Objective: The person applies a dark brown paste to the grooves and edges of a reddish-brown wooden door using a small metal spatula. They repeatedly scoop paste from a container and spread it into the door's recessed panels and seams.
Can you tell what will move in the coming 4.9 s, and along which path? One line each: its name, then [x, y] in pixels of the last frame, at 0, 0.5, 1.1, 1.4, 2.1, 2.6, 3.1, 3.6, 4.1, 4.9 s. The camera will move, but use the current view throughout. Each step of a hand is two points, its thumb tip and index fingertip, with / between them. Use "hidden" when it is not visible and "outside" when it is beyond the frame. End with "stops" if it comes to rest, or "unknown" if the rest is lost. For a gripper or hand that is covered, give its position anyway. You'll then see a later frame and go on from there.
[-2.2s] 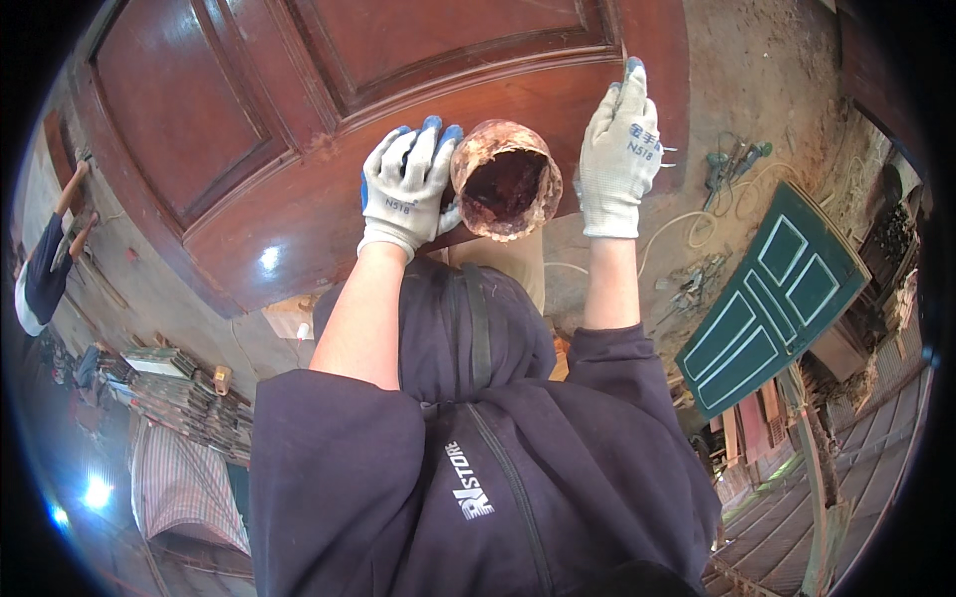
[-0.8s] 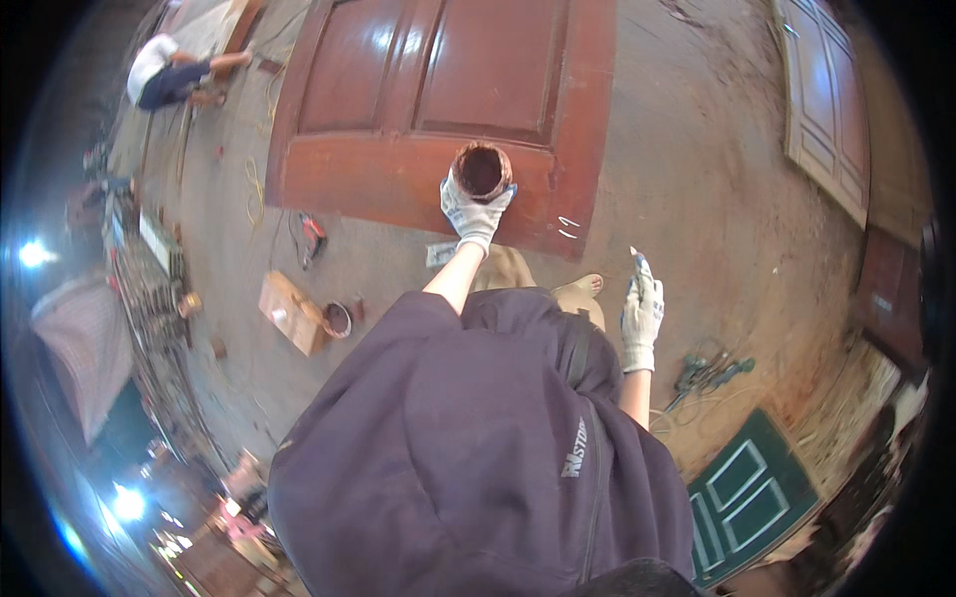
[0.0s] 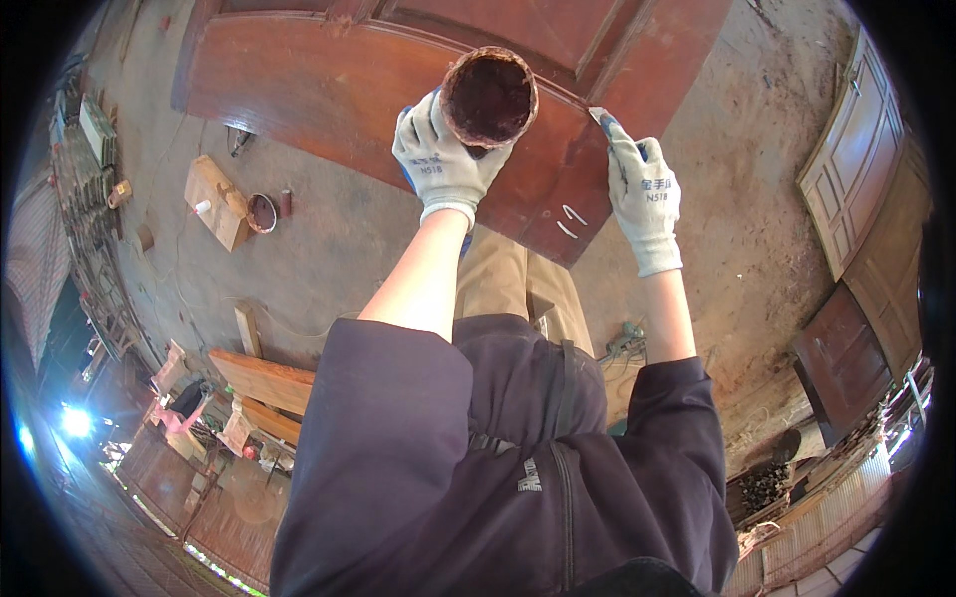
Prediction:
paste-crusted round container: [488, 101] [495, 100] [502, 97] stops
small metal spatula: [599, 116] [602, 116] [615, 116] [608, 120] [612, 114] [616, 113] [614, 103] [609, 96] [615, 96] [627, 102]
right hand: [614, 155]/[607, 120] [625, 155]/[607, 120] [638, 155]/[620, 116] [635, 158]/[620, 122] [637, 153]/[621, 117] [645, 136]/[627, 105] [649, 122]/[629, 98] [648, 101]/[623, 84] [650, 109]/[630, 89] [662, 121]/[645, 100]

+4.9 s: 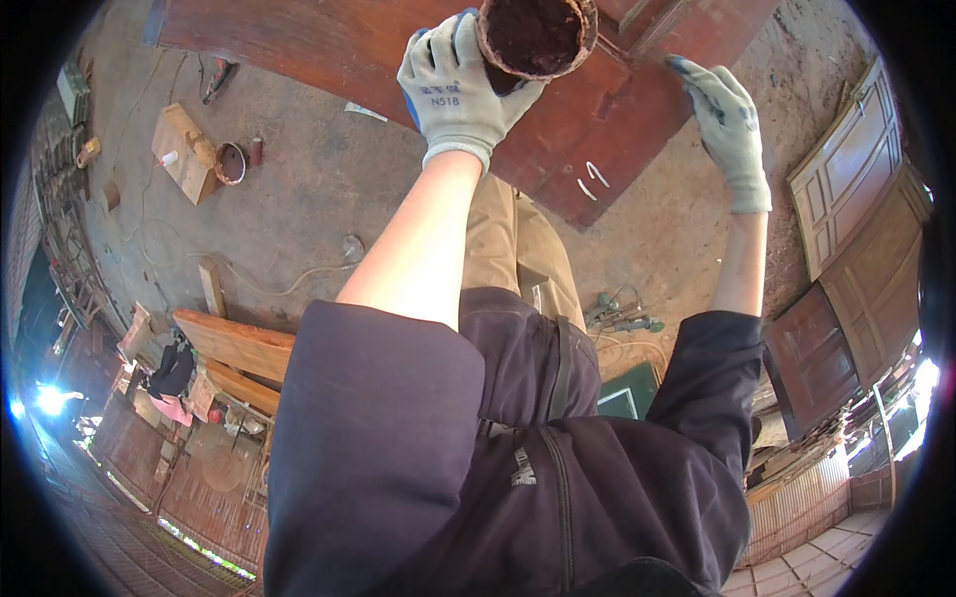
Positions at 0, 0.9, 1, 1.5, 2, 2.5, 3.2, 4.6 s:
paste-crusted round container: [535, 36] [485, 11] [483, 12] outside hidden hidden hidden outside
small metal spatula: [663, 64] [724, 272] [739, 258] [861, 107] hidden hidden hidden hidden
left hand: [539, 74]/[478, 14] [506, 57]/[450, 10] [515, 59]/[454, 9] outside unknown
right hand: [697, 90]/[683, 66] [720, 285]/[713, 277] [736, 275]/[729, 270] [864, 122]/[859, 125] unknown

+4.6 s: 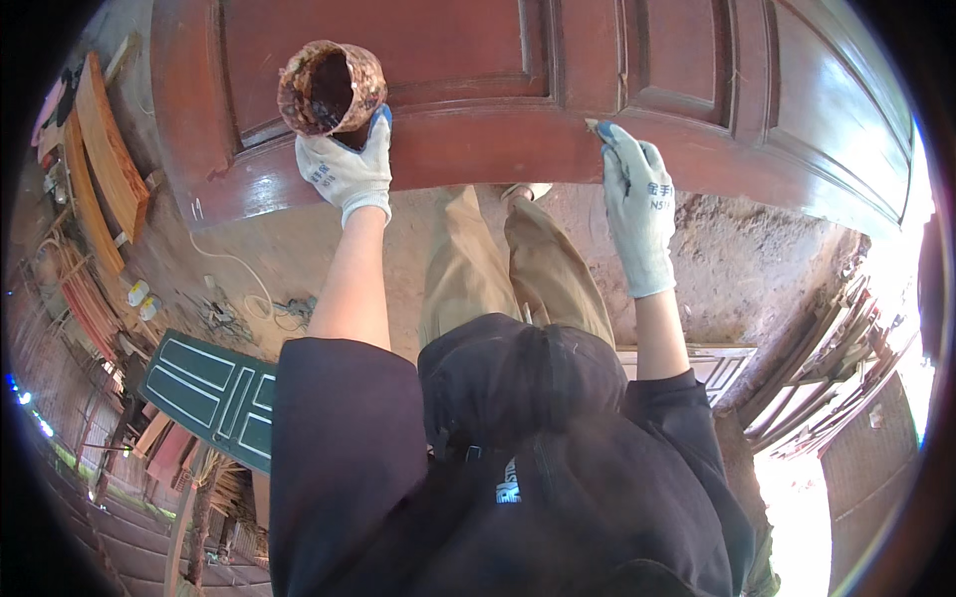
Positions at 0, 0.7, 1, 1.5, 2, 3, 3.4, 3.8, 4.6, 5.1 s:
small metal spatula: [595, 125] [576, 119] [573, 117] [572, 121] [582, 131] [606, 127] [616, 122] [607, 118] [594, 128] [582, 126]
right hand: [605, 151]/[606, 126] [576, 151]/[582, 133] [577, 148]/[578, 125] [579, 148]/[583, 122] [590, 158]/[593, 128] [611, 158]/[614, 126] [624, 153]/[625, 124] [608, 149]/[612, 120] [606, 154]/[608, 132] [592, 146]/[589, 123]

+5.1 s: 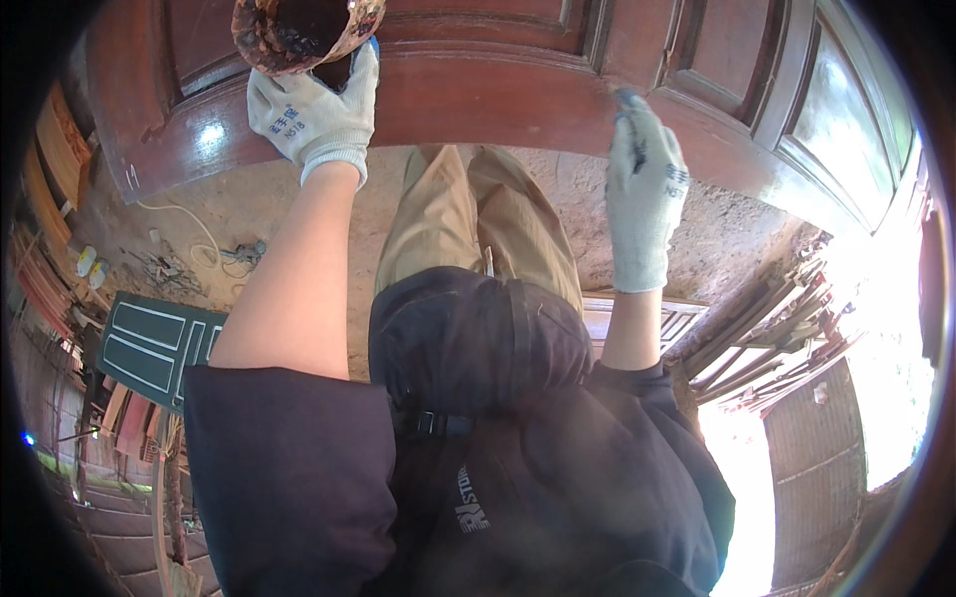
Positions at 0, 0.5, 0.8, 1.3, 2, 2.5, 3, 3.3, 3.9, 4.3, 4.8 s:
paste-crusted round container: [308, 28] [317, 24] [310, 25] [307, 29] [331, 33] hidden hidden hidden hidden hidden hidden
small metal spatula: [617, 97] [611, 88] [629, 89] [627, 104] [651, 118] [644, 58] [598, 41] [599, 46] [610, 38] [620, 45] [632, 54]
left hand: [376, 49]/[280, 35] [381, 48]/[284, 32] [376, 50]/[277, 35] [377, 50]/[281, 37] [378, 50]/[288, 37] [360, 53]/[279, 113] [374, 78]/[353, 126] [375, 69]/[356, 124] stops
right hand: [624, 122]/[625, 95] [615, 122]/[617, 95] [627, 122]/[631, 96] [635, 135]/[641, 107] [662, 145]/[654, 128] [664, 36]/[658, 25] [598, 32]/[587, 10] [590, 37]/[578, 12] [608, 33]/[590, 5] [619, 38]/[608, 16] [630, 39]/[623, 16]

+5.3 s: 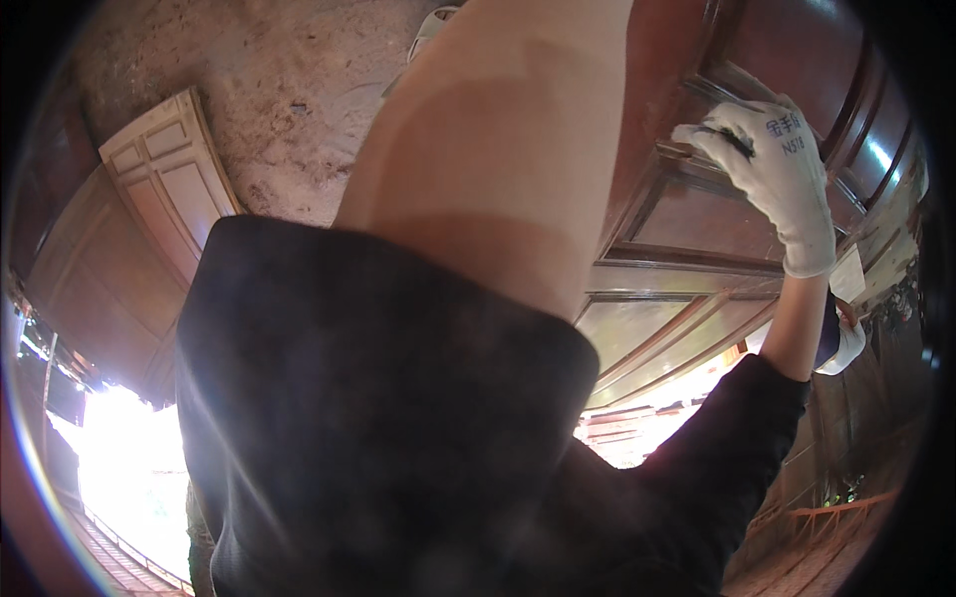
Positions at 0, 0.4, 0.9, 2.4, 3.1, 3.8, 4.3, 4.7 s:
small metal spatula: [680, 134] [678, 134] [722, 131] [660, 88] [659, 106] [664, 107] [678, 105] [671, 99]
right hand: [695, 132]/[714, 129] [693, 135]/[714, 123] [736, 164]/[742, 126] [642, 112]/[661, 110] [651, 130]/[668, 127] [663, 125]/[673, 122] [676, 120]/[680, 129] [665, 120]/[677, 117]

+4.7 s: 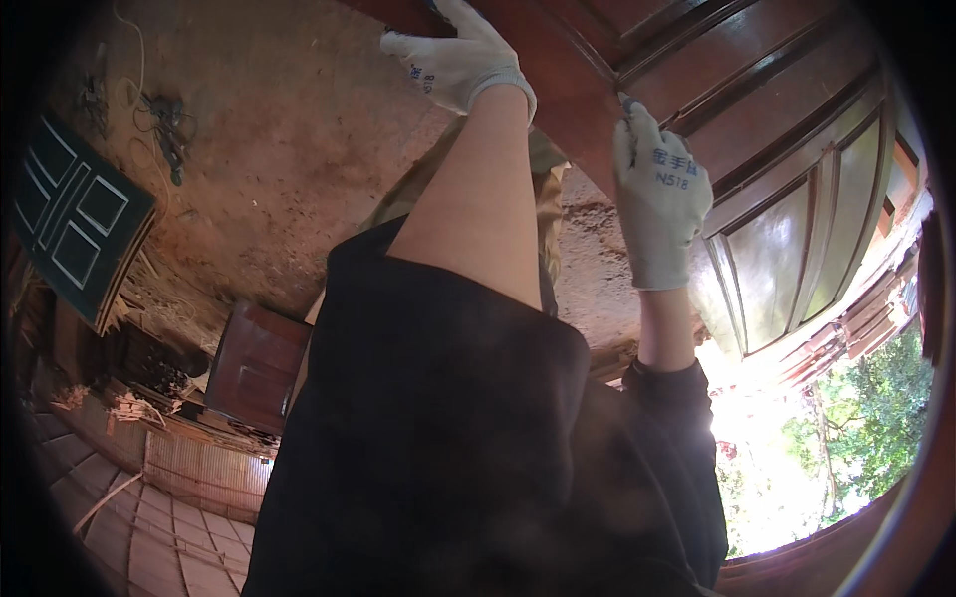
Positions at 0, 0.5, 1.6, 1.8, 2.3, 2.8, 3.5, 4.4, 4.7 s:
small metal spatula: [623, 100] [623, 98] [635, 113] [643, 116] [632, 105] [646, 101] [620, 104] [629, 92] [620, 80]
right hand: [630, 121]/[638, 106] [624, 131]/[631, 111] [645, 132]/[648, 117] [665, 121]/[655, 116] [654, 112]/[643, 119] [659, 125]/[664, 100] [631, 142]/[635, 108] [638, 120]/[642, 94] [639, 89]/[645, 82]

